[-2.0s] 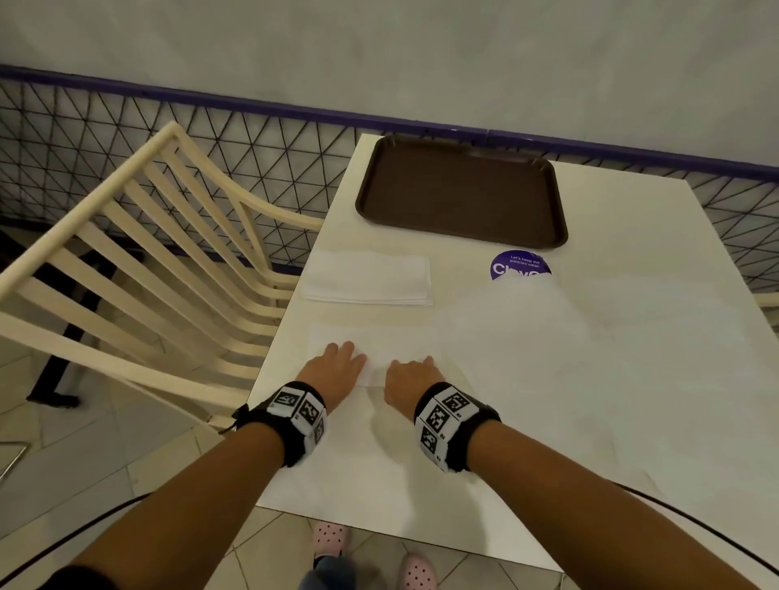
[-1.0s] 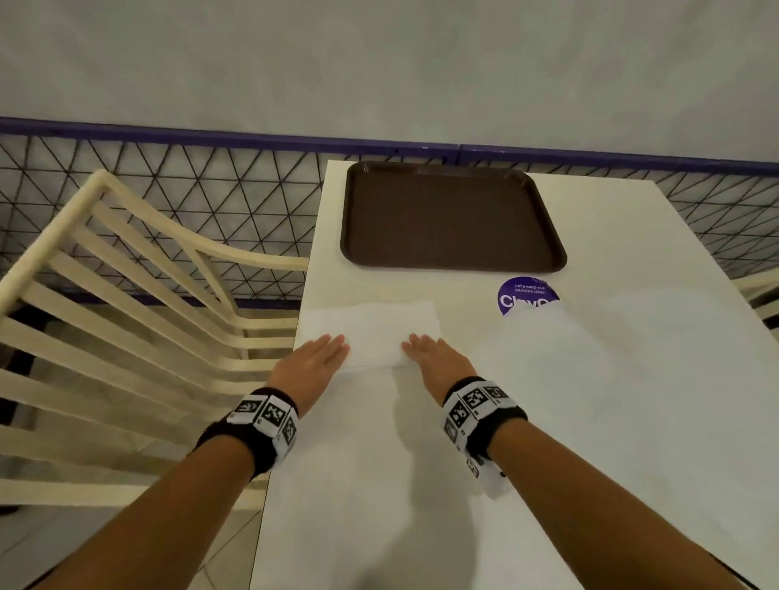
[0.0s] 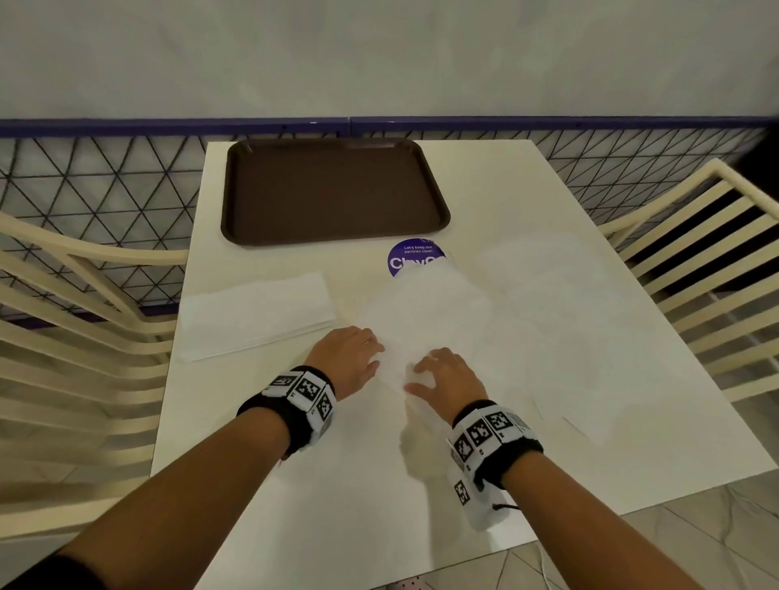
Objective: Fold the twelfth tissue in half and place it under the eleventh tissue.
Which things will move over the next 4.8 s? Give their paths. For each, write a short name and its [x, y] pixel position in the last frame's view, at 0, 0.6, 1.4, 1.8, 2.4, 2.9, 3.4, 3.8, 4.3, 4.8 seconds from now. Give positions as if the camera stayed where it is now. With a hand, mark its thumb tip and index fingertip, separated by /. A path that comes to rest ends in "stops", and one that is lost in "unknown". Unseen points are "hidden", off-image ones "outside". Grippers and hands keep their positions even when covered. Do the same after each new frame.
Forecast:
white paper tissue: [424, 322] [420, 328] [321, 400] stops
left hand: [381, 353]/[387, 336] [376, 364]/[391, 347] [256, 429]/[250, 450] [257, 423]/[241, 447] [250, 414]/[268, 367] [316, 410]/[289, 391] [324, 417]/[290, 392] [317, 413]/[290, 386] [372, 437]/[358, 396] [289, 465]/[270, 447]
right hand: [405, 380]/[414, 366] [410, 383]/[409, 343] [368, 393]/[376, 384] [364, 380]/[390, 388] [363, 378]/[391, 381] [366, 396]/[373, 372] [371, 391]/[362, 347] [352, 439]/[345, 403] [386, 423]/[372, 389] [378, 414]/[378, 405]

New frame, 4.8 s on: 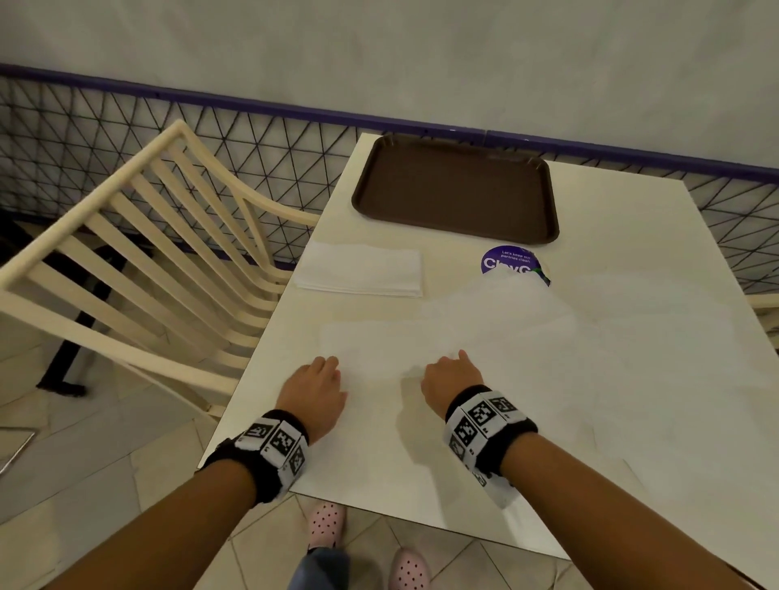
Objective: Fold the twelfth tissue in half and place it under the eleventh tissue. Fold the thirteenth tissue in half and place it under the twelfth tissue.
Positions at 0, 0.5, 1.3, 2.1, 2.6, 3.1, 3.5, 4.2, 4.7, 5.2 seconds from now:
white paper tissue: [387, 349] [388, 343] [364, 249] [357, 267] stops
white paper tissue: [505, 333] [505, 333] [505, 333] [505, 333] [503, 328] [503, 331] [490, 340] [490, 345] [485, 369] [457, 345]
left hand: [347, 389]/[337, 371] [342, 395]/[351, 366] [299, 269]/[321, 250] [378, 298]/[378, 303] [447, 328]/[459, 312] [467, 330]/[485, 329] [413, 386]/[437, 373] [456, 364]/[457, 367] [441, 401]/[445, 397] [405, 355]/[401, 346]
right hand: [431, 379]/[434, 375] [422, 366]/[419, 354] [411, 248]/[395, 226] [460, 335]/[477, 318] [484, 361]/[488, 359] [484, 352]/[491, 360] [477, 399]/[485, 401] [494, 370]/[486, 373] [502, 430]/[508, 447] [489, 378]/[482, 360]

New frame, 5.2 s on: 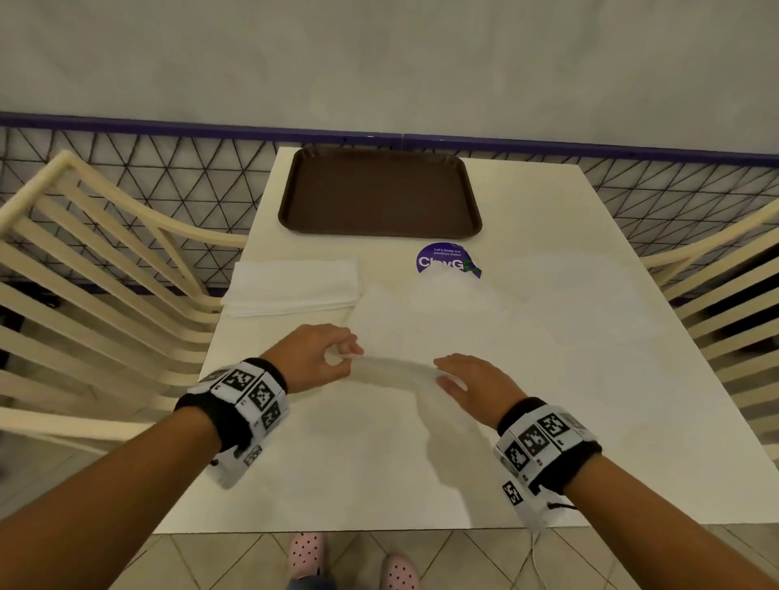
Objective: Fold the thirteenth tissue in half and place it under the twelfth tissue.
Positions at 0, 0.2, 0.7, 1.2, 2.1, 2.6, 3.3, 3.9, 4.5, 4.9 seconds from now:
white paper tissue: [404, 347] [347, 369] [311, 386] [313, 373] [316, 372] [315, 370] [310, 373] [314, 371] [294, 270] [293, 270]
left hand: [353, 367]/[348, 359] [300, 415]/[287, 409] [256, 391]/[252, 388] [254, 373]/[245, 391] [323, 382]/[323, 353] [328, 388]/[325, 352] [318, 471]/[314, 433] [278, 397]/[295, 361] [254, 255]/[276, 231] [251, 281]/[275, 260]
right hand: [437, 374]/[429, 357] [393, 393]/[385, 383] [360, 377]/[370, 378] [358, 354]/[369, 358] [355, 357]/[371, 359] [329, 420]/[333, 394] [380, 403]/[368, 380] [335, 397]/[347, 374] [354, 241]/[340, 229] [349, 275]/[332, 250]

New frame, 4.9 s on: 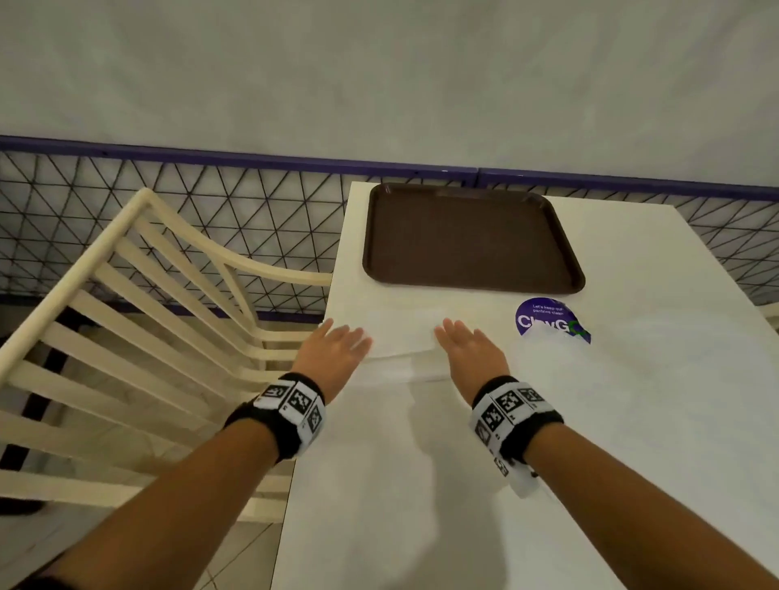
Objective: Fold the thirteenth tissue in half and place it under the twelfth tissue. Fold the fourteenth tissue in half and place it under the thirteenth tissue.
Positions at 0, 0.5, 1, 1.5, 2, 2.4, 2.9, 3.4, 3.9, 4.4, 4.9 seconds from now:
white paper tissue: [554, 395] [554, 395] [554, 395] [545, 389] [555, 397] [563, 418] [565, 431] [497, 460] [432, 482] [397, 459] [390, 460]
left hand: [350, 349]/[373, 324] [383, 390]/[373, 382] [491, 441]/[504, 404] [515, 426]/[531, 406] [531, 429]/[544, 412] [512, 424]/[535, 412] [564, 471]/[574, 443] [458, 497]/[453, 500] [396, 509]/[388, 518] [365, 487]/[337, 495] [340, 476]/[329, 491]
right hand: [461, 348]/[437, 315] [470, 377]/[466, 349] [544, 457]/[556, 431] [549, 450]/[548, 444] [577, 447]/[568, 450] [591, 461]/[584, 467] [586, 472]/[579, 479] [552, 507]/[537, 495] [475, 543]/[471, 503] [464, 458]/[488, 470] [446, 448]/[458, 452]

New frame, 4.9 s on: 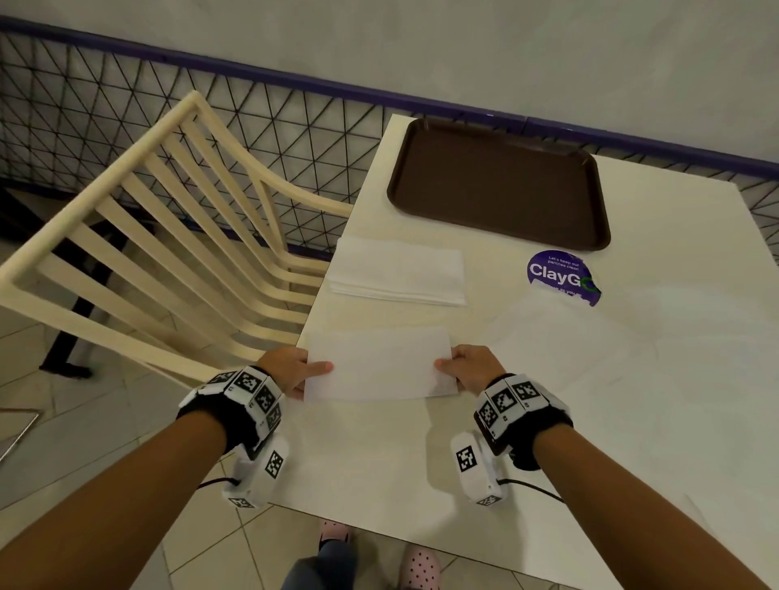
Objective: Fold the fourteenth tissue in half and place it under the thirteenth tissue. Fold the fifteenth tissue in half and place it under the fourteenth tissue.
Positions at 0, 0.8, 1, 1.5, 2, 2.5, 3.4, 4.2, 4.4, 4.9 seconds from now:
white paper tissue: [380, 362] [391, 366] [385, 368] [387, 371] [387, 371] [384, 362] [407, 239] [398, 270] stops
left hand: [333, 365]/[322, 377] [389, 383]/[357, 348] [397, 390]/[358, 347] [379, 405]/[392, 362] [314, 463]/[314, 429] [346, 385]/[374, 349] [333, 280]/[365, 248] [448, 363]/[449, 352] [499, 384]/[522, 361] [528, 388]/[553, 369]
right hand: [433, 363]/[443, 368] [444, 364]/[443, 342] [402, 402]/[395, 361] [447, 415]/[443, 382] [447, 407]/[445, 396] [396, 394]/[412, 371] [461, 256]/[439, 222] [539, 384]/[550, 361] [529, 427]/[547, 396] [543, 412]/[552, 392]

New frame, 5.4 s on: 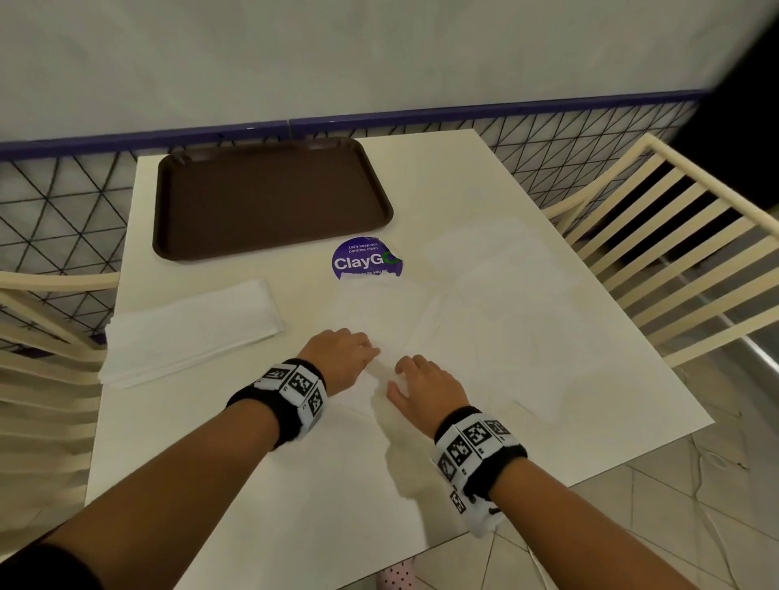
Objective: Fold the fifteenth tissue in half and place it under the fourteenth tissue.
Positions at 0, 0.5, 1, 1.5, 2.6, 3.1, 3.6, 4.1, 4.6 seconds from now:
white paper tissue: [380, 335] [341, 359] [282, 419] [286, 401] stops
left hand: [371, 350]/[388, 339] [317, 412]/[303, 422] [240, 432]/[224, 449] [215, 417]/[207, 441] [294, 416]/[250, 393] [298, 416]/[248, 386] [263, 439]/[200, 410] [240, 449]/[224, 399] [271, 453]/[270, 485]
right hand: [387, 377]/[396, 361] [368, 395]/[352, 383] [337, 402]/[344, 394] [333, 387]/[345, 391] [332, 382]/[352, 383] [307, 445]/[300, 405] [350, 432]/[338, 400] [340, 420]/[347, 409] [341, 410]/[344, 403]

